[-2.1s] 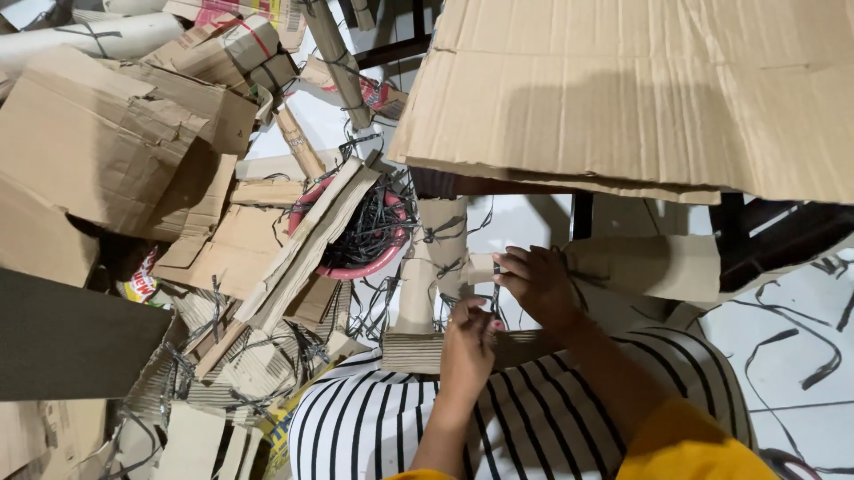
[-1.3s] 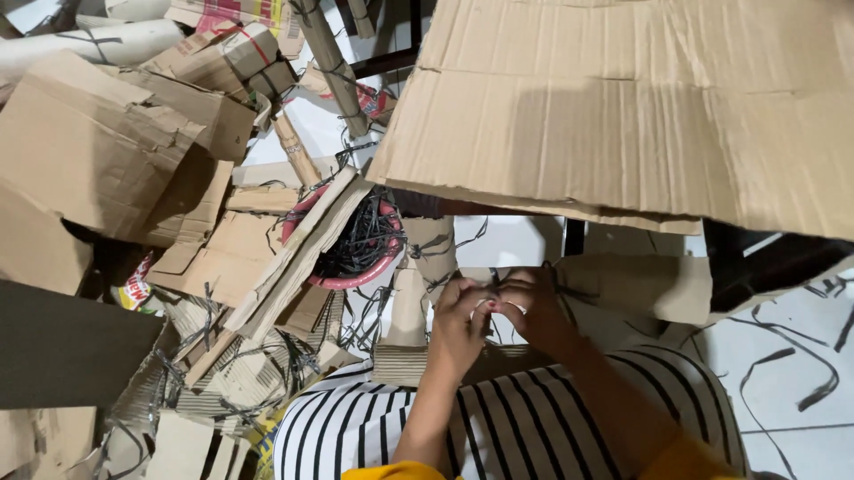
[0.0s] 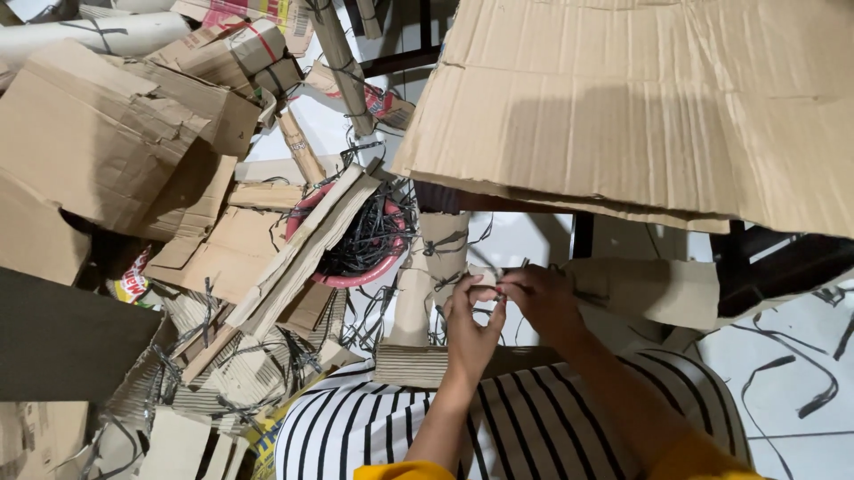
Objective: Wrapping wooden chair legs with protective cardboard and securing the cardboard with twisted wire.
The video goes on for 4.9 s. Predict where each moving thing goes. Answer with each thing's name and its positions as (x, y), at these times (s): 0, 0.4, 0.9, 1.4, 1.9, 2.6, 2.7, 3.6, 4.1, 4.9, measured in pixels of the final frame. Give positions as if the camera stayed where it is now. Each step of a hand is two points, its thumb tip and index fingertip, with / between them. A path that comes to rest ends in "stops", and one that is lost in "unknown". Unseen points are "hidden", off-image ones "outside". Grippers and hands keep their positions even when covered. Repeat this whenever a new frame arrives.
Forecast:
black tying strip: (499, 285) (496, 285) (502, 284) (502, 280) (493, 287) (491, 291) (491, 292) (479, 286) (490, 297) (494, 291)
left hand: (504, 304)/(483, 279) (490, 300)/(476, 283) (514, 305)/(501, 301) (494, 303)/(491, 295) (488, 303)/(485, 296) (469, 310)/(481, 322) (471, 312)/(483, 326) (471, 320)/(471, 324) (484, 333)/(497, 352) (489, 351)/(496, 356)
right hand: (497, 286)/(498, 283) (499, 293)/(496, 297) (506, 288)/(503, 296) (514, 280)/(509, 275) (502, 271)/(493, 267) (514, 285)/(510, 272) (513, 286)/(513, 272) (490, 271)/(486, 269) (496, 276)/(502, 279) (497, 257)/(511, 255)

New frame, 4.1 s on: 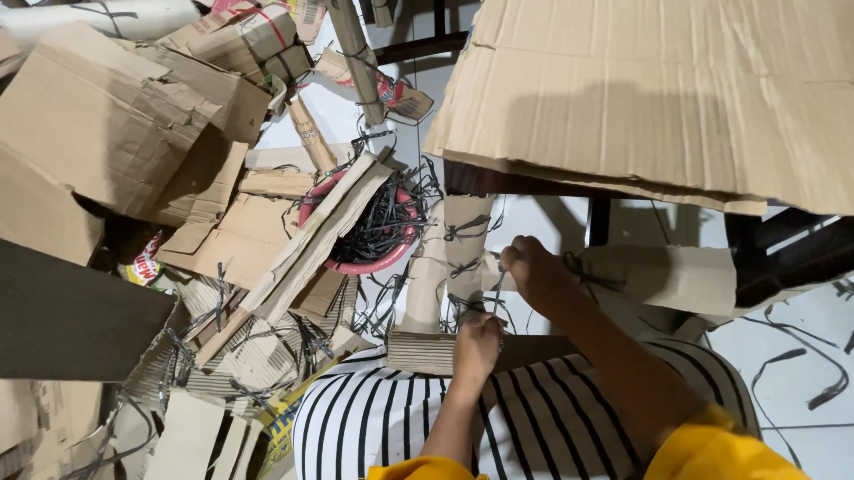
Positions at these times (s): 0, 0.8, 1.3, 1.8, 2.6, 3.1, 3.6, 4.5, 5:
black tying strip: (499, 285) (503, 279) (499, 267) (499, 260) (495, 267) (497, 268) stops
left hand: (493, 321)/(505, 340) (499, 338)/(506, 343) (501, 288)/(504, 275) (495, 266)/(497, 263) (489, 262)/(491, 273) (490, 271)/(488, 266) (494, 305)/(489, 277) (496, 283)/(480, 274) (489, 282)/(480, 282)
right hand: (506, 265)/(511, 268) (506, 247)/(520, 245) (503, 242)/(512, 248) (513, 255)/(517, 262) (506, 269)/(505, 273) (504, 277)/(502, 273) (502, 276)/(501, 282) (509, 287)/(500, 282) (533, 286)/(525, 285)

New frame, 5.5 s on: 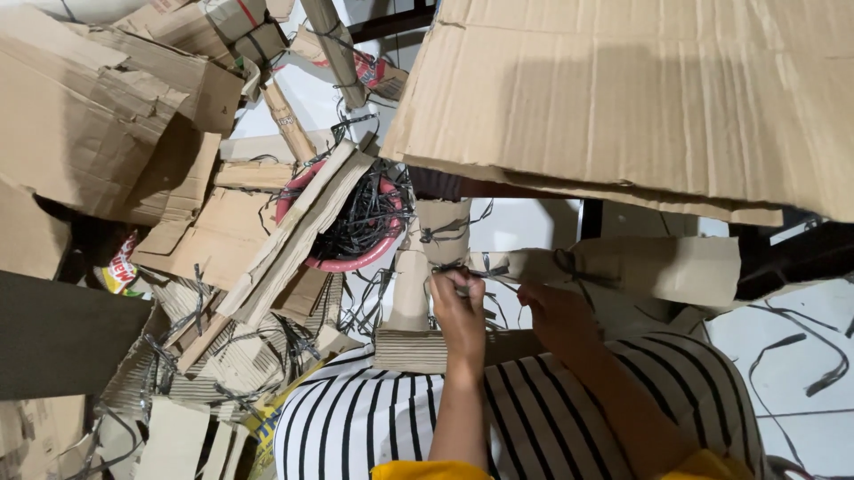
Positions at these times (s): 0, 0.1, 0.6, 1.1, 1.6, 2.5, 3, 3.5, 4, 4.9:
dark wooden chair covered with cardboard: (632, 144) (632, 144) (632, 144) (632, 144) (632, 144) (632, 144) (632, 144) (632, 144) (620, 116) (629, 99)
black tying strip: (492, 272) (492, 274) (499, 253) stops
black tying strip: hidden hidden (479, 307) (468, 301) (497, 330) (573, 316) (634, 293) (624, 309) (602, 300) (621, 287)
brown cardboard wrapping sleeve: (611, 265) (611, 265) (611, 265) (611, 265) (611, 265) (611, 265) (611, 265) (604, 266) (576, 243) (567, 247)
left hand: (475, 278)/(464, 285) (473, 279)/(463, 283) (483, 399)/(485, 402) (523, 393)/(514, 396) (518, 365)/(512, 348) (553, 345)/(564, 346) (609, 320)/(617, 317) (604, 325)/(601, 325) (609, 327)/(603, 325) (625, 305)/(619, 319)
right hand: (533, 297)/(523, 295) (534, 294)/(522, 293) (500, 333)/(499, 327) (482, 341)/(473, 316) (520, 322)/(509, 320) (578, 280)/(578, 278) (660, 243)/(658, 240) (614, 294)/(655, 258) (604, 245)/(619, 258) (605, 207)/(614, 260)

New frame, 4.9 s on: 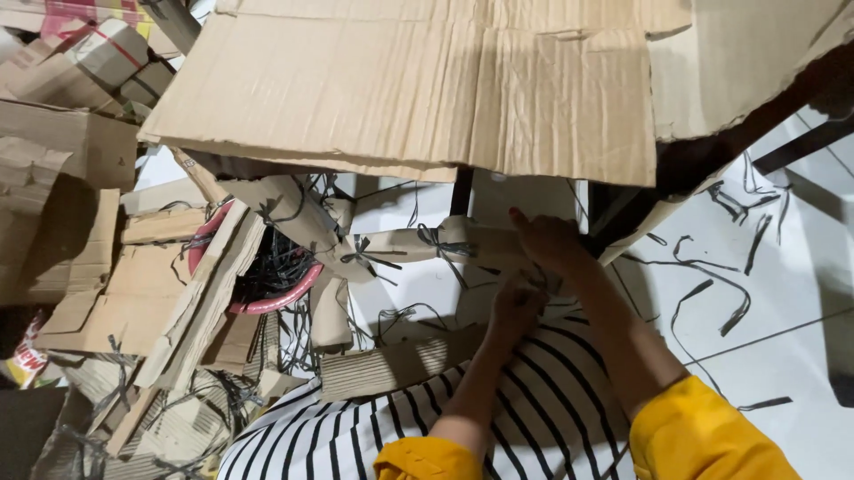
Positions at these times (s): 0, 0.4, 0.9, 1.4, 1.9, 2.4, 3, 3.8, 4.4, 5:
black tying strip: (539, 273) (540, 278) (532, 245) (546, 247) (539, 250) (535, 262) (558, 270) (570, 257) (533, 247) (527, 268)
left hand: (546, 290)/(545, 303) (545, 292)/(548, 296) (543, 308)/(549, 307) (544, 293)/(545, 290) (536, 259)/(554, 257) (539, 255)/(541, 233) (541, 247)/(553, 242) (543, 259)/(544, 261) (537, 256)/(527, 253) (536, 245)/(534, 250)
right hand: (509, 200)/(528, 249) (531, 244)/(531, 216) (535, 258)/(542, 251) (561, 274)/(562, 274) (557, 284)/(553, 277) (540, 263)/(550, 278) (552, 263)/(555, 280) (539, 256)/(544, 264) (536, 266)/(536, 265) (541, 259)/(551, 251)

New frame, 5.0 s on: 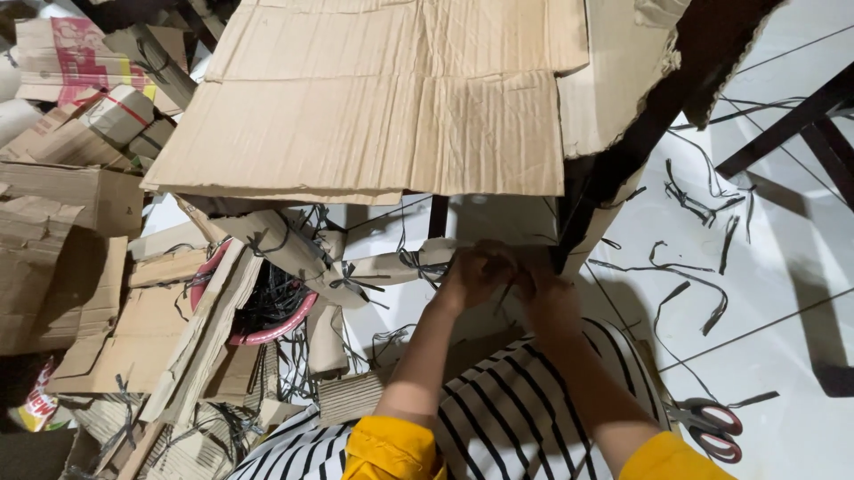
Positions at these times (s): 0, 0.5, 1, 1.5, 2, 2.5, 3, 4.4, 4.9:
black tying strip: (510, 283) (525, 267) (518, 269) (516, 269) (524, 255) (520, 243) (512, 247) (517, 266) (516, 270)
left hand: (515, 260)/(514, 265) (514, 252)/(513, 249) (504, 240)/(505, 226) (510, 244)/(515, 245) (523, 261)/(527, 260) (510, 260)/(513, 256) (508, 260)/(499, 241) (498, 245)/(504, 246) (502, 245)/(504, 247)
right hand: (523, 273)/(532, 265) (539, 286)/(539, 290) (521, 303)/(521, 301) (516, 305)/(518, 297) (534, 248)/(532, 236) (519, 256)/(518, 256) (520, 261)/(510, 255) (529, 285)/(528, 284) (531, 307)/(528, 309)

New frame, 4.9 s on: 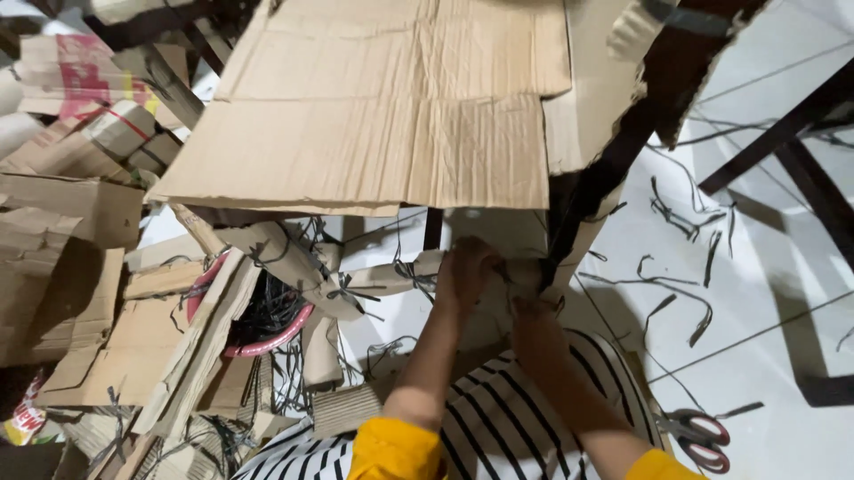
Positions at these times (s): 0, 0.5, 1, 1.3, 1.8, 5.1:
dark wooden chair covered with cardboard: (400, 160) (440, 136) (443, 153) (446, 152) (454, 150) (547, 83)
brown cardboard wrapping sleeve: (439, 272) (439, 272) (439, 275) (448, 275) (469, 271) hidden
left hand: (495, 255)/(496, 257) (351, 301)/(323, 289) (336, 284)/(308, 265) (343, 289)/(314, 269) (361, 295)/(334, 278) (521, 295)/(529, 282)
right hand: (523, 316)/(520, 319) (443, 283)/(473, 243) (456, 291)/(467, 261) (464, 288)/(474, 256) (486, 277)/(488, 253) (611, 252)/(658, 236)

